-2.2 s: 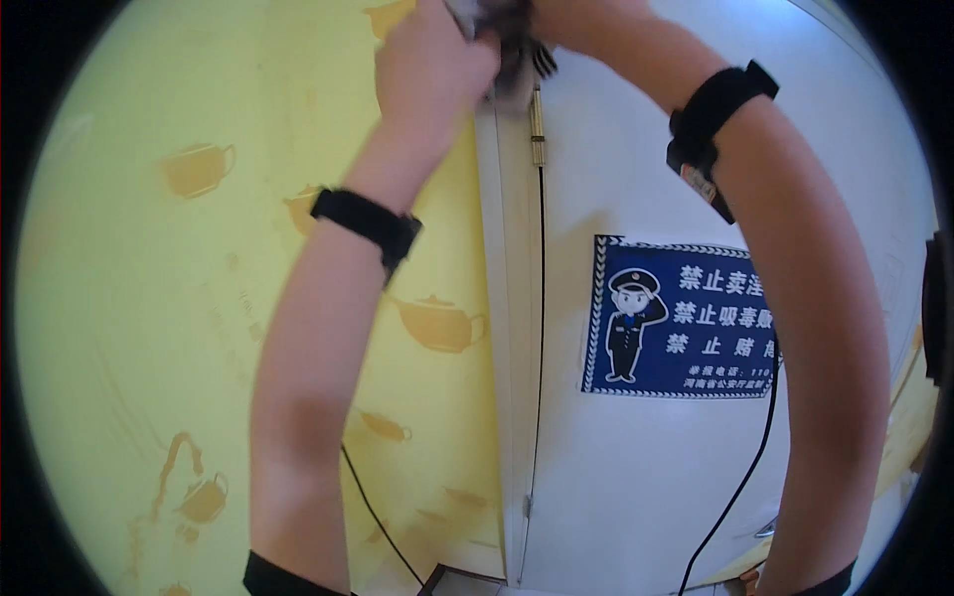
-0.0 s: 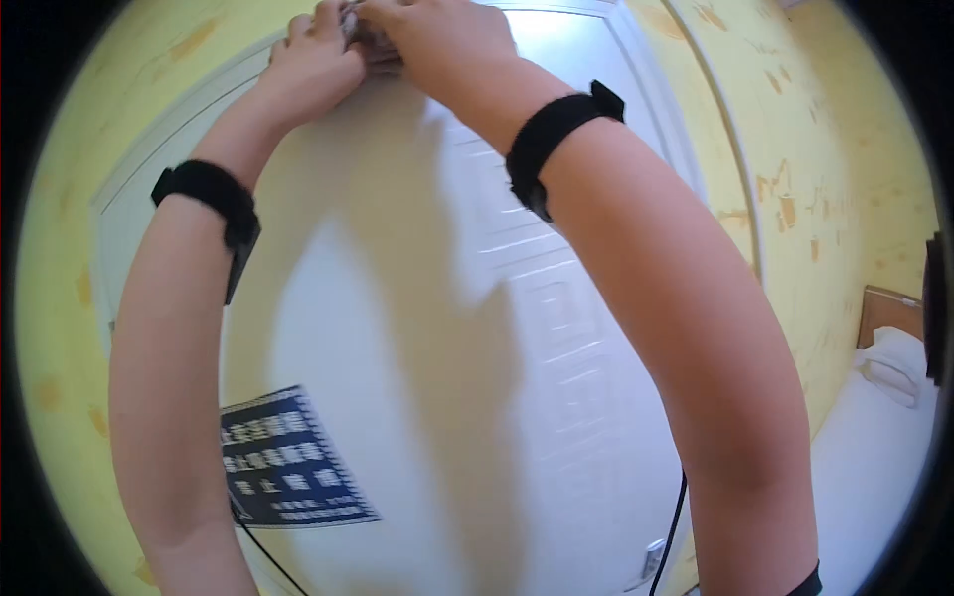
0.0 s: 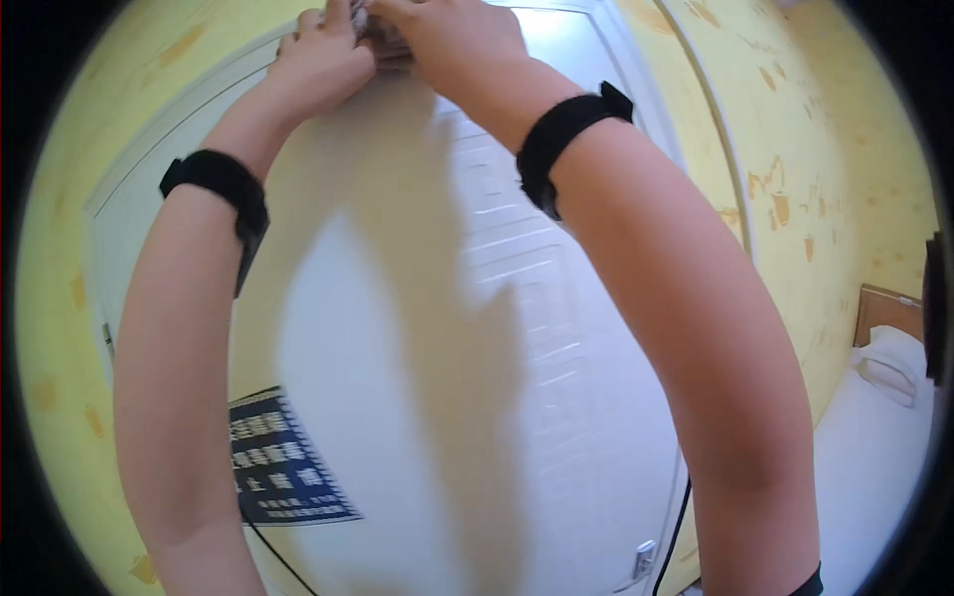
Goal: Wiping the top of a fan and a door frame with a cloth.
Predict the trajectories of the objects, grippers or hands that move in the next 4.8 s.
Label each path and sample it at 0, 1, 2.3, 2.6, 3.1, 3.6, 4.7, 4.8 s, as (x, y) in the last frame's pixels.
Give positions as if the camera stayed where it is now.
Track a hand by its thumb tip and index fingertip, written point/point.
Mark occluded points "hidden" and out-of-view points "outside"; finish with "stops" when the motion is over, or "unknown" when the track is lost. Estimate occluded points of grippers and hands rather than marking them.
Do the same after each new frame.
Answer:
gray cloth: (380, 33) (695, 178) (271, 169) (140, 254) (119, 290) (138, 250) (650, 145) (649, 148)
left hand: (359, 47)/(347, 7) (680, 173)/(673, 126) (265, 200)/(244, 141) (148, 273)/(127, 233) (131, 295)/(108, 264) (145, 291)/(127, 253) (641, 188)/(643, 128) (639, 198)/(644, 137)
right hand: (409, 43)/(384, 15) (705, 207)/(697, 157) (306, 176)/(249, 139) (155, 263)/(129, 227) (128, 293)/(108, 267) (146, 287)/(123, 266) (701, 174)/(672, 133) (703, 182)/(673, 140)

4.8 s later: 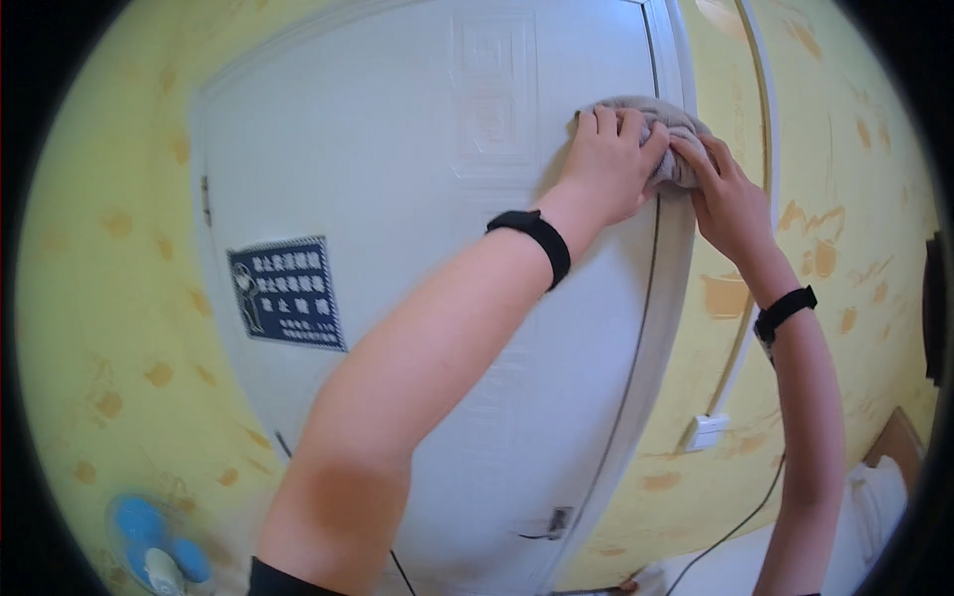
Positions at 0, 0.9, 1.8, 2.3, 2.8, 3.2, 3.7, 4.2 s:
gray cloth: (659, 139) (388, 139) (222, 199) (244, 198) (474, 145) (610, 119) hidden hidden
left hand: (642, 178)/(655, 128) (373, 162)/(372, 117) (228, 206)/(211, 183) (244, 227)/(231, 194) (437, 166)/(452, 114) (574, 130)/(607, 82) unknown
right hand: (709, 184)/(679, 137) (424, 156)/(375, 123) (230, 200)/(210, 177) (258, 212)/(230, 200) (508, 175)/(470, 134) (648, 145)/(622, 91) (631, 13)/outside (645, 32)/outside

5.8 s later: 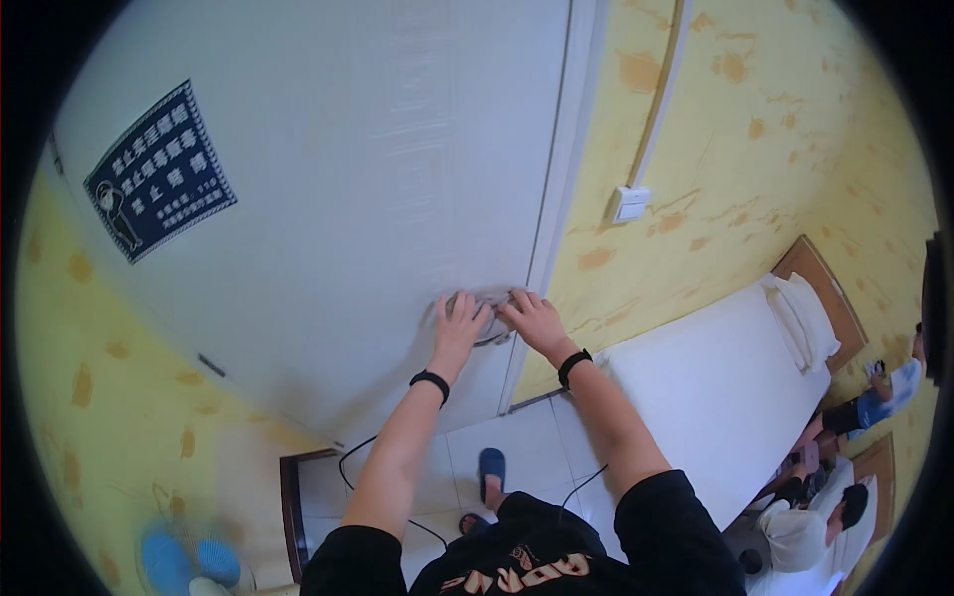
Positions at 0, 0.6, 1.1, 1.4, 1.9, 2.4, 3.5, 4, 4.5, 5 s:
gray cloth: (490, 313) outside outside outside (548, 166) (517, 314) (528, 295) (459, 322) (262, 370) (232, 371)
left hand: (473, 322)/(486, 305) outside unknown
right hand: (518, 316)/(504, 303) outside unknown

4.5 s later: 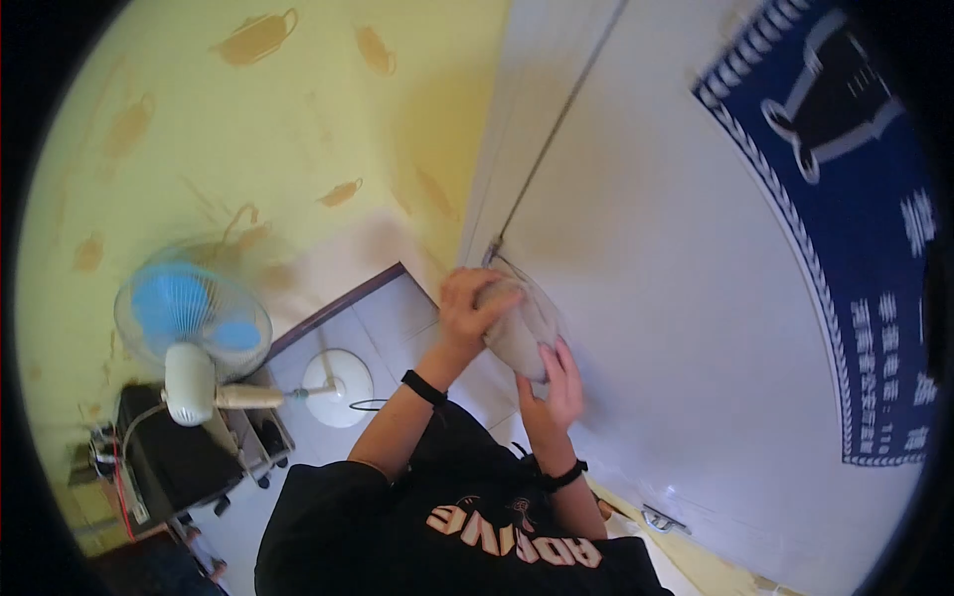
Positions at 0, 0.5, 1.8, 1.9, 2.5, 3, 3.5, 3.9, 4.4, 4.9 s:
gray cloth: (519, 325) (494, 295) (701, 532) (699, 533) (710, 481) (627, 323) (539, 313) (649, 302) (749, 471) (772, 575)
left hand: (506, 315)/(516, 300) (492, 292)/(486, 254) (698, 537)/(727, 535) (694, 541)/(727, 544) (688, 510)/(727, 515) (617, 365)/(638, 312) (531, 324)/(508, 275) (662, 344)/(668, 265) (733, 515)/(779, 507) outside
right hand: (525, 377)/(542, 354) (501, 346)/(513, 311) (674, 540)/(711, 534) (678, 541)/(712, 532) (675, 499)/(726, 484) (625, 382)/(686, 336) (542, 358)/(572, 297) (621, 389)/(699, 336) (690, 507)/(759, 486) (720, 580)/(743, 591)

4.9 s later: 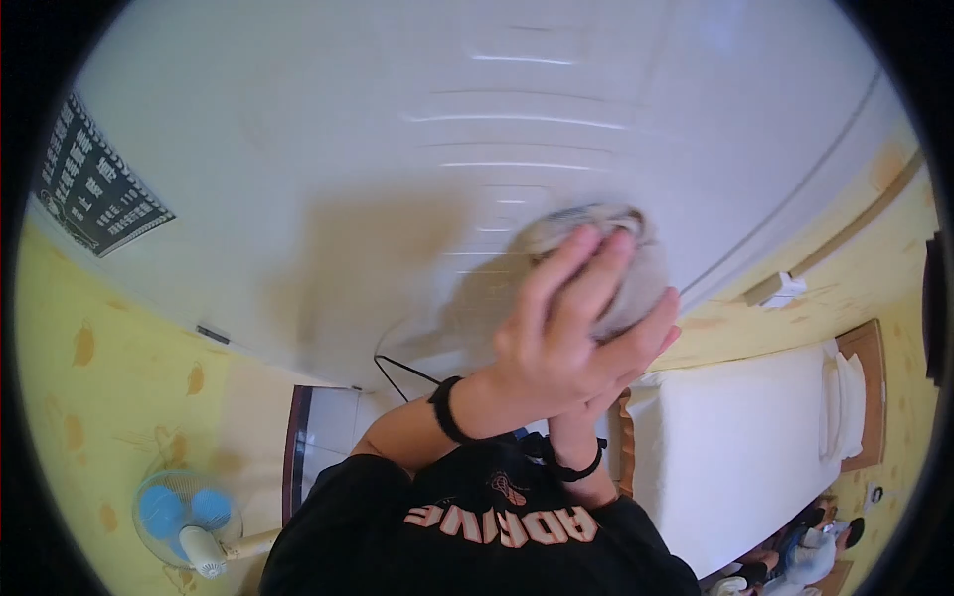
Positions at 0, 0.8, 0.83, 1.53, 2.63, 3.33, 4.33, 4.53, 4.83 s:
gray cloth: (608, 271) (695, 208) (675, 191) (237, 194) (624, 338) (310, 313) (205, 339) (216, 345) (240, 346)
left hand: (652, 314)/(667, 292) (700, 316)/(731, 290) (671, 308)/(707, 279) (283, 258)/(187, 201) (632, 376)/(657, 362) (329, 360)/(294, 329) (207, 344)/(213, 331) (216, 352)/(222, 341) (243, 353)/(251, 347)
right hand: (548, 357)/(646, 327) (544, 351)/(590, 278) (522, 348)/(569, 270) (335, 308)/(291, 197) unknown

